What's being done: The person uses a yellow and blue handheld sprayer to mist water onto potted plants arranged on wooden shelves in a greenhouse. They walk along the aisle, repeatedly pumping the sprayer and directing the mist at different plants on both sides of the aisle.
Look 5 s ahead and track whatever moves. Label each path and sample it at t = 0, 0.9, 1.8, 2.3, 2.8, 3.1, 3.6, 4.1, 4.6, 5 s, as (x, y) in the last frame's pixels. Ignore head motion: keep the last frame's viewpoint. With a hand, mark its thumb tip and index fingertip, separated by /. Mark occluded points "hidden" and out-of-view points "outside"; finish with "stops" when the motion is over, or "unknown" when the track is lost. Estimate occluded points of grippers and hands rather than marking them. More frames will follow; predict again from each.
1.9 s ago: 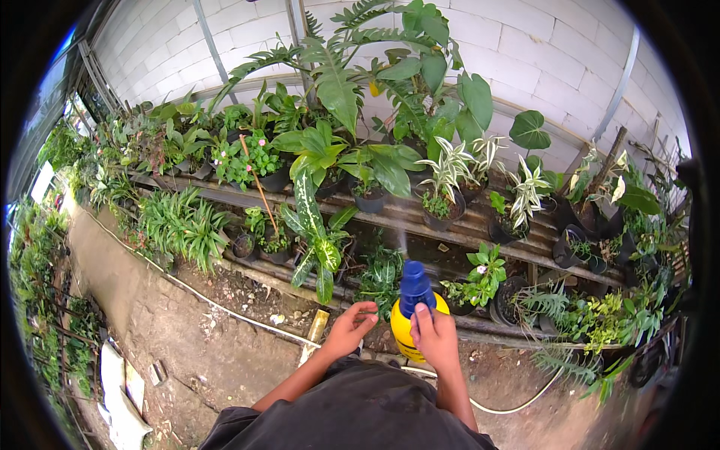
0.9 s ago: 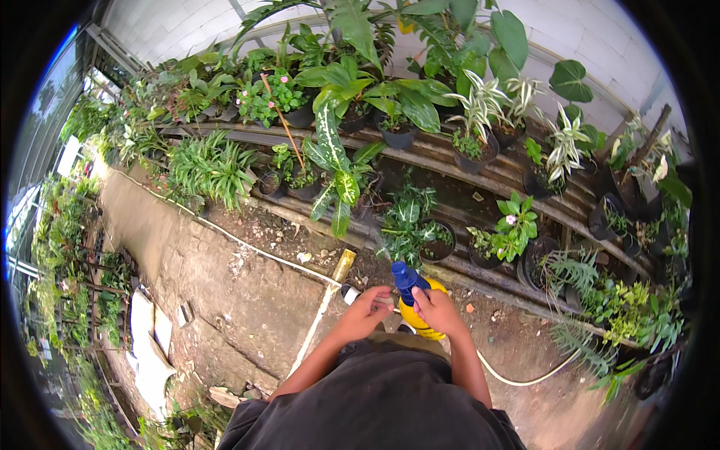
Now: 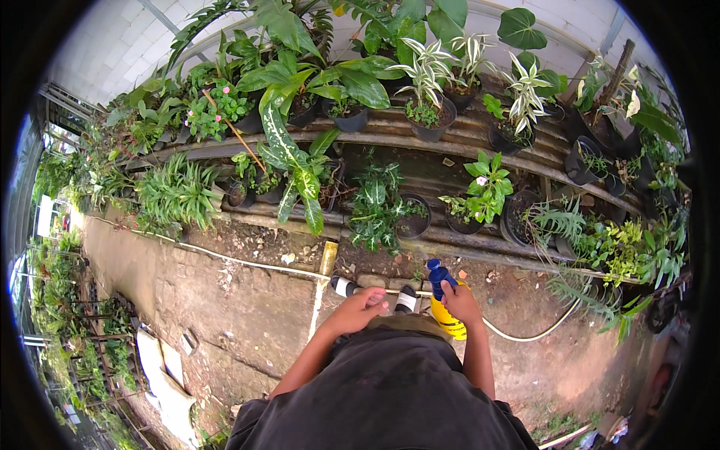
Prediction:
yellow and blue pump sprayer: (447, 304) (447, 301) (401, 272) (400, 259) (413, 260) (417, 263) (395, 249) (395, 253) (424, 272) (398, 283)
left hand: (386, 305)/(383, 292) (374, 306)/(372, 293) (370, 305)/(366, 294) (369, 305)/(367, 293) (378, 311)/(375, 298) (378, 313)/(374, 301) (373, 316)/(370, 304) (374, 315)/(371, 302) (391, 312)/(392, 294) (409, 336)/(422, 309)
right hand: (443, 283)/(445, 301) (444, 276)/(444, 297) (390, 262)/(404, 280) (408, 242)/(413, 268) (430, 234)/(427, 264) (433, 235)/(429, 266) (424, 223)/(418, 255) (434, 225)/(419, 256) (449, 249)/(433, 270) (409, 283)/(409, 299)

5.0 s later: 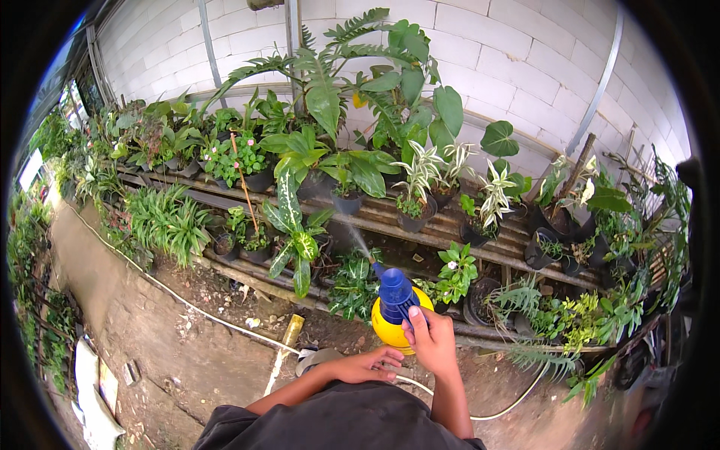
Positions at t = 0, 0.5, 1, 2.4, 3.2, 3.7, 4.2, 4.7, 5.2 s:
yellow and blue pump sprayer: (399, 313) (364, 285) (331, 270) (261, 254) (300, 282) (293, 281) (308, 281) (285, 260) (287, 272)
left hand: (393, 377)/(403, 357) (364, 349)/(374, 338) (329, 320)/(335, 326) (252, 230)/(283, 230) (303, 263)/(315, 263) (300, 260)/(312, 264) (303, 291)/(316, 284) (278, 286)/(295, 274) (280, 297)/(292, 291)
right hand: (410, 309)/(405, 329) (378, 281)/(372, 303) (359, 258)/(346, 278) (265, 257)/(261, 275) (293, 273)/(291, 289) (305, 282)/(293, 291) (314, 286)/(305, 294) (294, 267)/(287, 277) (295, 271)/(290, 285)

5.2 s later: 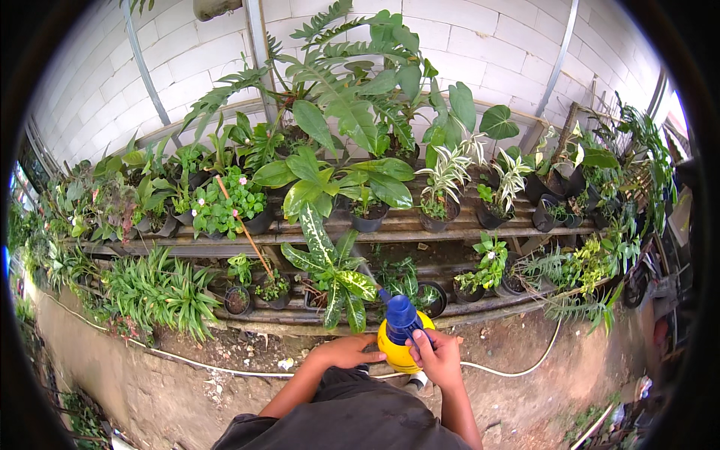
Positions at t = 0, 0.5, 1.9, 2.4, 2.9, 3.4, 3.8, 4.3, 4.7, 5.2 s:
yellow and blue pump sprayer: (403, 335) (421, 353) (430, 352) (463, 333) (450, 327) (486, 323) (511, 326) (524, 325) (534, 318) (527, 320)
left hand: (385, 357)/(381, 342) (399, 363)/(394, 349) (398, 368)/(391, 349) (427, 361)/(420, 338) (427, 362)/(416, 343) (451, 363)/(440, 352) (470, 364)/(455, 352) (498, 363)/(485, 352) (513, 345)/(499, 328) (530, 324)/(519, 299)
right hand: (416, 332)/(410, 346) (427, 356)/(425, 369) (447, 348)/(434, 361) (484, 338)/(467, 351) (468, 332)/(458, 346) (505, 318)/(492, 330) (519, 319)/(508, 331) (532, 315)/(523, 328) (541, 313)/(531, 324) (536, 323)/(528, 336)

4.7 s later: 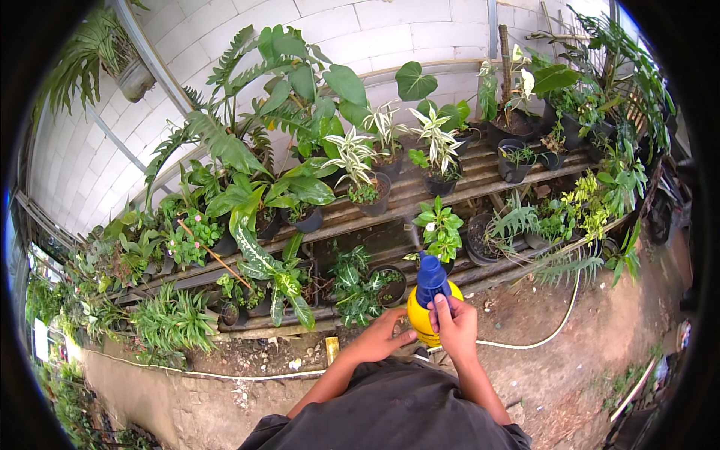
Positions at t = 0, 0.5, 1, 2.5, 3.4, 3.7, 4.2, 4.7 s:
yellow and blue pump sprayer: (431, 303) (405, 308) (338, 304) (306, 306) (329, 306) (325, 311) (330, 339) (333, 349)
left hand: (415, 335)/(409, 314) (404, 313)/(401, 281) (334, 298)/(336, 286) (301, 274)/(310, 277) (329, 313)/(344, 322) (326, 309)/(345, 325) (356, 331)/(359, 338) (350, 342)/(347, 347)
right hand: (438, 296)/(429, 309) (412, 312)/(411, 327) (343, 315)/(347, 328) (309, 298)/(316, 319) (340, 290)/(341, 308) (333, 313)/(330, 318) (320, 304)/(317, 291) (297, 330)/(297, 315)

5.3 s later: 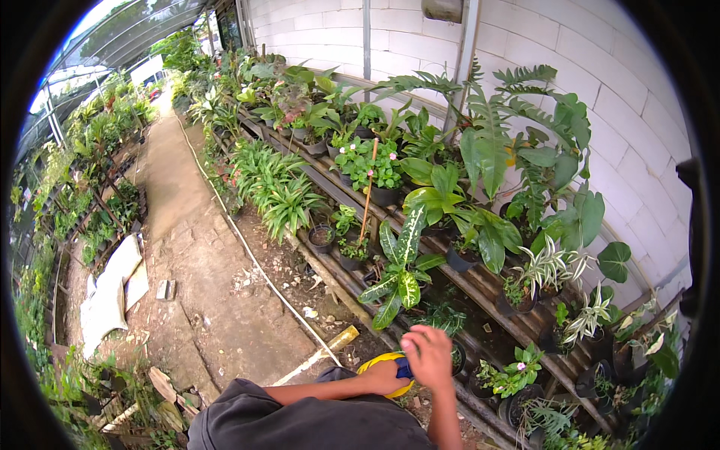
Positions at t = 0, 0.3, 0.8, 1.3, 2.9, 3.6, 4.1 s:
yellow and blue pump sprayer: (389, 372) (397, 375) (395, 374) (394, 367) (435, 359) (432, 362) (419, 368)
left hand: (410, 383)/(399, 379) (412, 387)/(399, 383) (411, 389)/(399, 383) (412, 382)/(405, 375) (430, 369)/(418, 367) (428, 372)/(415, 368) (419, 373)/(410, 370)
right hand: (405, 342)/(409, 339) (494, 335)/(468, 361) (449, 350)/(433, 368) (408, 337)/(413, 345) (496, 300)/(485, 318) (502, 310)/(484, 333) (435, 328)/(437, 336)

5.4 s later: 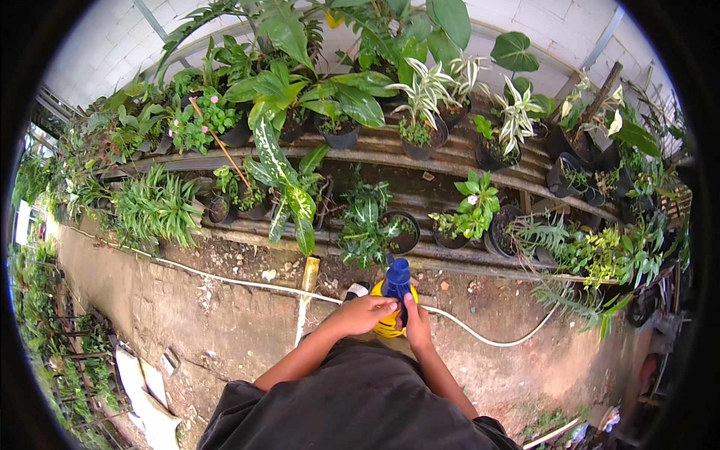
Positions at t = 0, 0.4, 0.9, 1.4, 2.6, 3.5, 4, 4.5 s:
yellow and blue pump sprayer: (393, 301) (431, 310) (421, 312) (378, 287) (412, 283) (457, 308) (383, 276) (372, 270)
left hand: (392, 307)/(393, 309) (386, 320)/(387, 318) (383, 303)/(386, 300) (346, 283)/(352, 281) (379, 301)/(378, 299) (401, 318)/(402, 312) (372, 308)/(363, 283) (364, 295)/(361, 278)
right hand: (411, 293)/(398, 313) (426, 298)/(424, 308) (430, 288)/(427, 305) (384, 282)/(389, 297) (458, 283)/(432, 294) (493, 312)/(476, 326) (433, 270)/(418, 283) (416, 250)/(403, 263)

